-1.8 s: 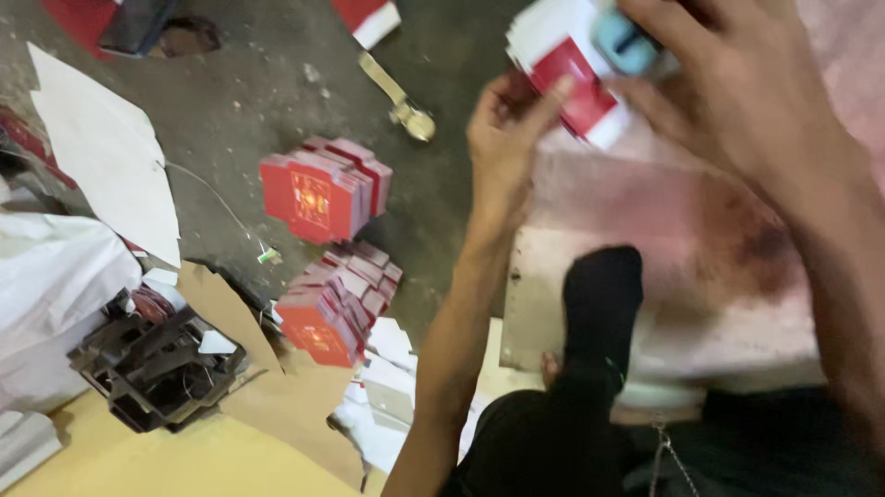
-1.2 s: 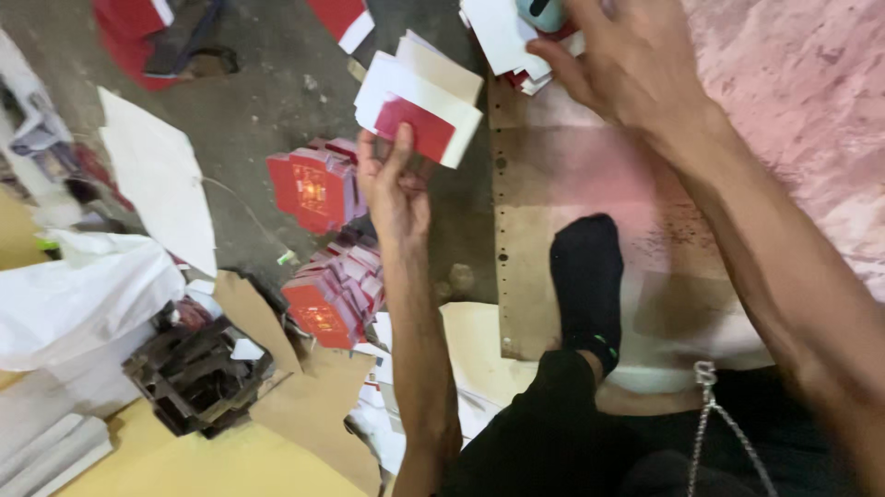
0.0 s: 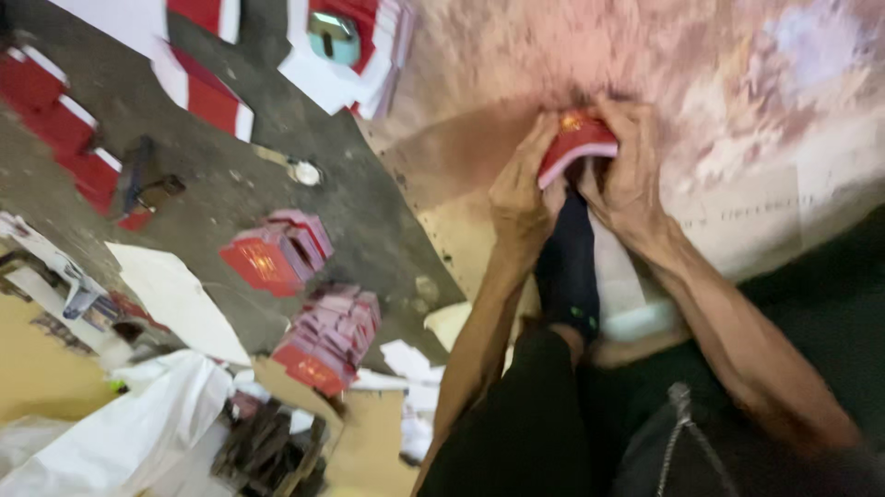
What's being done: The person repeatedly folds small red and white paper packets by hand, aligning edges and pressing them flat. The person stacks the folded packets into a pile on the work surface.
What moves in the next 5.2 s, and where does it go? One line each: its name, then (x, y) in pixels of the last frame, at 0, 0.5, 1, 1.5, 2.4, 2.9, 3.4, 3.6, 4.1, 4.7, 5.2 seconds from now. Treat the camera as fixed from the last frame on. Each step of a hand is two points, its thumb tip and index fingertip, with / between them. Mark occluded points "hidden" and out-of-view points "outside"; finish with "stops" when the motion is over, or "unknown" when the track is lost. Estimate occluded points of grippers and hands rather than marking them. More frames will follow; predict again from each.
stack of red and white paper packet blanks: (578, 145) (576, 134) (610, 168) (625, 163) (685, 112) (687, 107) (646, 124) (626, 123) (629, 116) (656, 120) (681, 97)
left hand: (560, 165)/(548, 132) (572, 153)/(560, 129) (609, 187)/(604, 165) (621, 179)/(609, 160) (651, 140)/(641, 112) (655, 132)/(646, 102) (623, 168)/(622, 124) (611, 184)/(656, 149) (607, 196)/(646, 165) (653, 157)/(674, 101) (657, 145)/(677, 92)
right hand: (581, 150)/(607, 100) (577, 167)/(602, 119) (644, 173)/(639, 174) (658, 174)/(661, 163) (678, 142)/(769, 93) (691, 132)/(713, 114) (686, 149)/(741, 115) (681, 149)/(722, 127) (686, 142)/(750, 73) (734, 144)/(796, 85) (705, 140)/(788, 66)

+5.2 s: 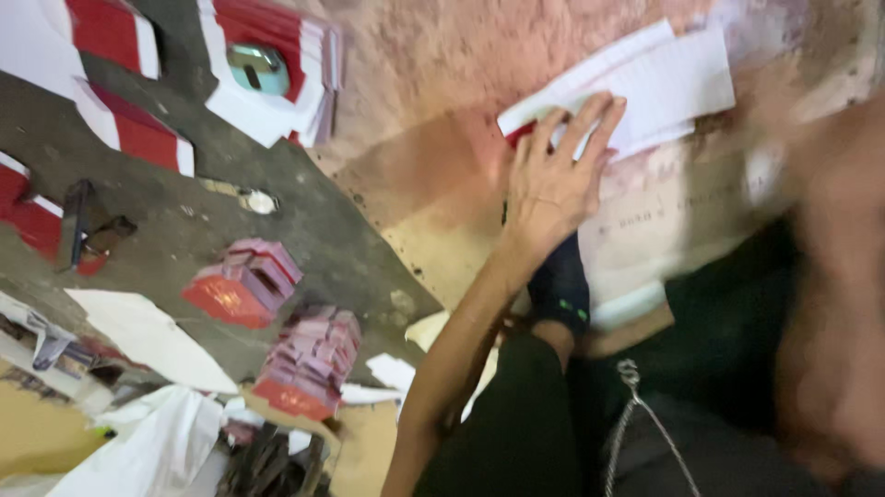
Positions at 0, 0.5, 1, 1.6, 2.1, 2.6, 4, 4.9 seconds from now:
stack of red and white paper packet blanks: (629, 97) (620, 100) (611, 115) (618, 93) (607, 110) (612, 111) (565, 118) (581, 96)
dark round rubbing stone: hidden hidden (687, 116) (644, 97) (701, 73) outside (615, 68) (754, 71)
left hand: (611, 146)/(624, 93) (609, 164)/(599, 135) (606, 162)/(556, 90) (595, 162)/(545, 81) (585, 144)/(630, 92) (563, 159)/(594, 120) (586, 170)/(544, 99) (531, 166)/(577, 104)
right hand: (659, 136)/(734, 58) (862, 120)/outside (640, 158)/(671, 105) (620, 137)/(656, 80) (695, 96)/(714, 41) outside (610, 120)/(638, 70) (709, 115)/(713, 71)

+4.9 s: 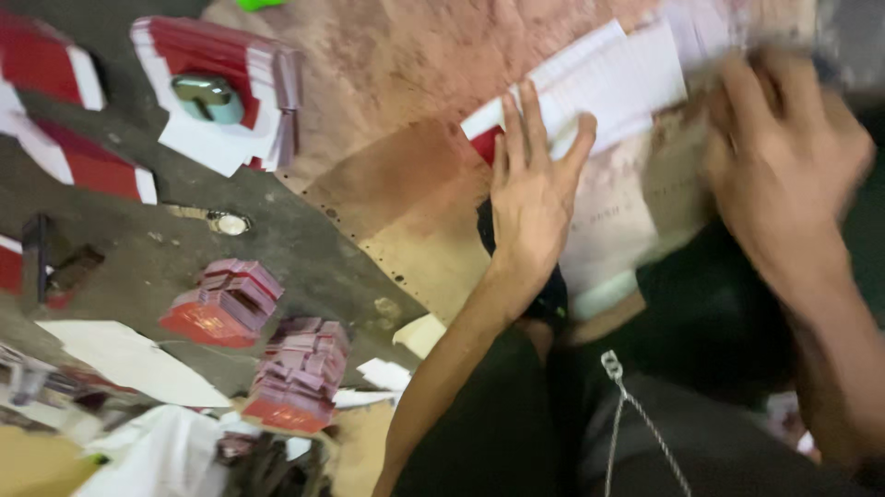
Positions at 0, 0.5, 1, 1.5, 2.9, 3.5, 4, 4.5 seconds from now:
stack of red and white paper packet blanks: (588, 94) (630, 95) (601, 97) (604, 93) (606, 101) (639, 102) (630, 109) (659, 83)
smaller stack of red and white paper packet blanks: hidden hidden hidden hidden hidden hidden outside (406, 61)
dark round rubbing stone: (781, 76) (634, 132) (664, 119) (730, 61) (646, 148) hidden hidden hidden
left hand: (533, 168)/(583, 104) (592, 172)/(548, 82) (600, 178)/(576, 104) (565, 171)/(621, 114) (599, 161)/(550, 72) (583, 134)/(587, 83) (455, 44)/outside (605, 119)/outside
right hand: (728, 121)/(736, 76) (614, 151)/(646, 103) (655, 133)/(683, 92) (731, 119)/(740, 88) (622, 152)/(681, 107) (653, 159)/(747, 61) (620, 173)/(691, 67) (657, 164)/(733, 129)

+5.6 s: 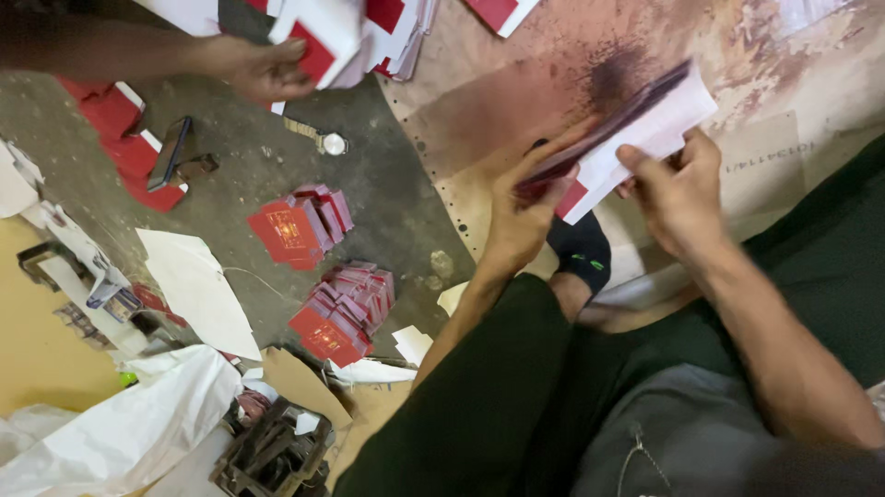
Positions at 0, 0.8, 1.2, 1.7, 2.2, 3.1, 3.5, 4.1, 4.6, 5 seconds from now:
stack of red and white paper packet blanks: (622, 138) (524, 111) (511, 92) (524, 101) (556, 119) (557, 135) (534, 133) (551, 143) (549, 124) (558, 122)
left hand: (570, 173)/(570, 160) (501, 167)/(496, 125) (514, 124)/(496, 106) (520, 137)/(504, 125) (518, 154)/(511, 129) (524, 153)/(514, 135) (537, 170)/(524, 166) (528, 147)/(506, 131) (510, 126)/(499, 114) (523, 143)/(515, 139)
right hand: (622, 152)/(642, 139) (636, 191)/(615, 200) (584, 122)/(589, 101) (581, 117)/(581, 106) (589, 122)/(582, 114) (594, 137)/(590, 126) (583, 143)/(581, 132) (585, 117)/(583, 94) (585, 99)/(578, 78) (579, 125)/(573, 112)

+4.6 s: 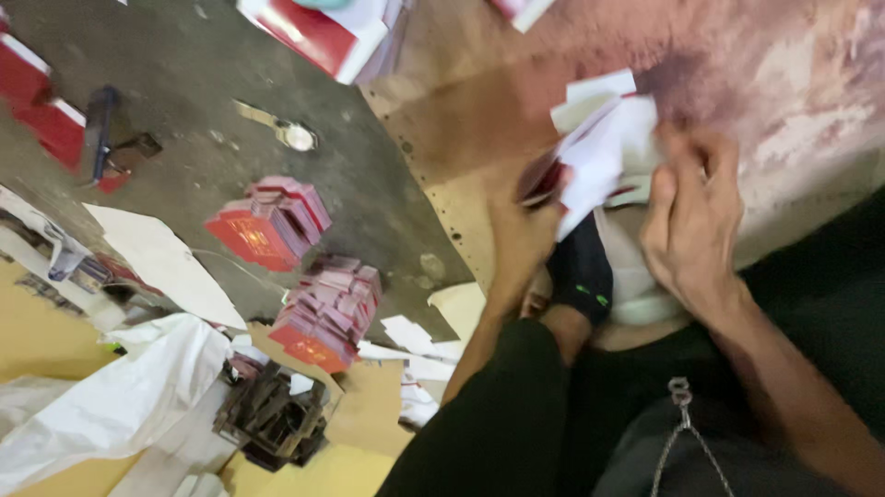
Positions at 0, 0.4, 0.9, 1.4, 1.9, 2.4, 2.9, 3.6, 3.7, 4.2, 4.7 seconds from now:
stack of red and white paper packet blanks: (588, 159) (599, 151) (592, 164) (557, 158) (563, 136) (554, 126) (556, 135) (563, 140) (584, 154) (582, 142) (581, 154)
left hand: (539, 161)/(525, 138) (553, 177)/(542, 165) (554, 178)/(542, 162) (515, 207)/(498, 176) (537, 189)/(526, 156) (536, 177)/(527, 151) (548, 191)/(527, 156) (540, 168)/(536, 154) (548, 178)/(537, 153) (550, 173)/(535, 152) (550, 169)/(538, 157)
right hand: (648, 160)/(640, 129) (632, 178)/(624, 158) (639, 193)/(634, 170) (651, 242)/(660, 214) (634, 182)/(634, 153) (641, 165)/(640, 150) (629, 156)/(624, 140) (630, 166)/(629, 141) (639, 169)/(637, 140) (635, 174)/(637, 148) (630, 157)/(623, 133)

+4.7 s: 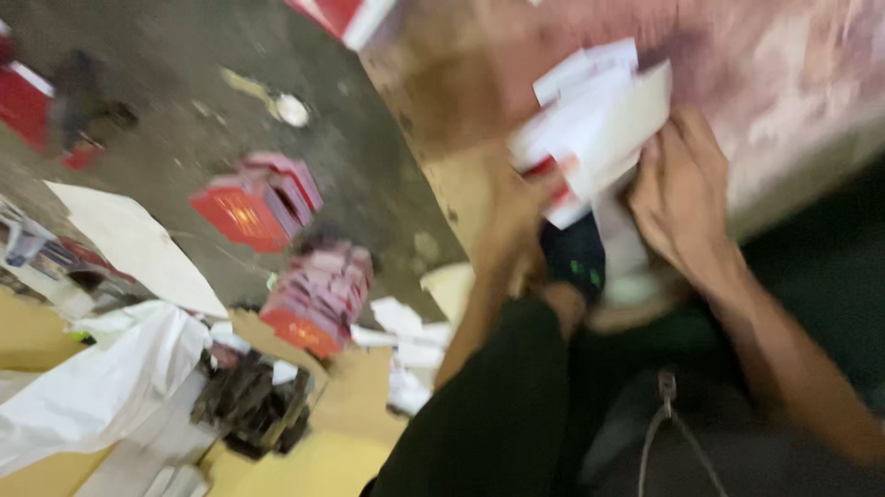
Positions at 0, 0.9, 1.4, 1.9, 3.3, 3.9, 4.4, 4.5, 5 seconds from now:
stack of red and white paper packet blanks: (595, 138) (559, 95) (575, 124) (598, 131) (597, 147) (579, 137) (584, 129) (559, 108) (546, 94)
left hand: (563, 152)/(551, 139) (537, 138)/(525, 118) (527, 142)/(509, 120) (552, 140)/(543, 127) (562, 137)/(543, 124) (564, 146)/(552, 132) (554, 134)/(537, 120) (560, 144)/(533, 122) (566, 150)/(543, 138)
right hand: (651, 141)/(646, 117) (636, 166)/(642, 139) (647, 154)/(664, 119) (652, 153)/(649, 127) (657, 157)/(653, 126) (642, 159)/(642, 138) (644, 168)/(645, 142) (639, 166)/(643, 137) (632, 160)/(636, 132)

